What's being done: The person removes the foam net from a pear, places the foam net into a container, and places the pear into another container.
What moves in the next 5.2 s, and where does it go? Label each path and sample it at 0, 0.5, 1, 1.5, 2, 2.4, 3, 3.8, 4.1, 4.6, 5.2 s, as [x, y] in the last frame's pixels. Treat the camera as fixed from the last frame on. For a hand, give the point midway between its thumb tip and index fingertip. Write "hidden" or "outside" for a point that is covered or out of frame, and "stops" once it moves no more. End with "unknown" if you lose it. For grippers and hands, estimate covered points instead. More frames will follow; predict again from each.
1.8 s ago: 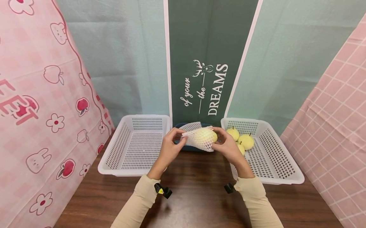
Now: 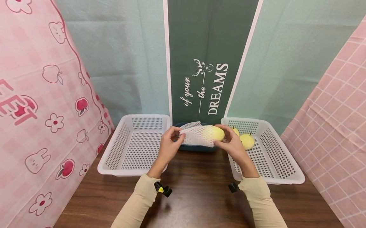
yellow pear: [214, 134] [216, 134] [217, 133] [217, 133] [219, 132] [221, 132] [224, 131] [229, 131] [230, 131] [232, 130] [236, 130]
white foam net: [197, 136] [196, 135] [196, 134] [195, 133] [194, 131] [193, 129] [192, 128] [193, 127] [195, 127] stops
left hand: [188, 133] [186, 133] [185, 132] [185, 132] [184, 132] [183, 131] [182, 130] [183, 128] [185, 127] [187, 126] [188, 126]
right hand: [219, 134] [220, 133] [221, 132] [222, 131] [225, 131] [226, 130] [230, 129] [235, 129] [236, 129] [238, 127] [242, 127]

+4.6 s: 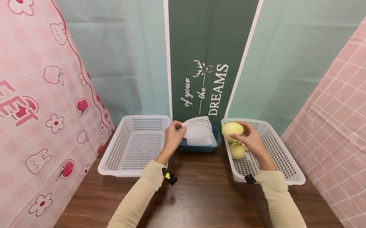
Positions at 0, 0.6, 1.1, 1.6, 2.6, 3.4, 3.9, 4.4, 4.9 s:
yellow pear: [233, 131] [236, 130] [240, 130] [245, 130] [255, 130] [262, 132] [264, 135] [264, 137] [263, 139]
white foam net: [198, 127] [198, 127] [198, 128] [198, 129] [196, 132] [196, 133] stops
left hand: [188, 127] [188, 126] [189, 126] [189, 127] [186, 129] [187, 131] [189, 130] [200, 137] [204, 142]
right hand: [239, 128] [242, 128] [246, 127] [251, 127] [262, 127] [269, 129] [272, 132] [272, 134] [271, 136]

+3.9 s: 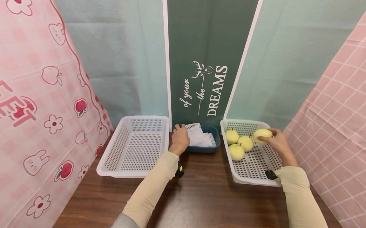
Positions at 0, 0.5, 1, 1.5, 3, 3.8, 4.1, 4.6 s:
yellow pear: [263, 136] [262, 139] [262, 140] [262, 142] [259, 148] stops
left hand: [188, 131] [198, 138] [203, 143] [204, 144] [204, 145] [203, 145] [202, 143] [201, 140]
right hand: [271, 133] [270, 136] [270, 137] [268, 140] [265, 145] [266, 144] [266, 141] [265, 137]

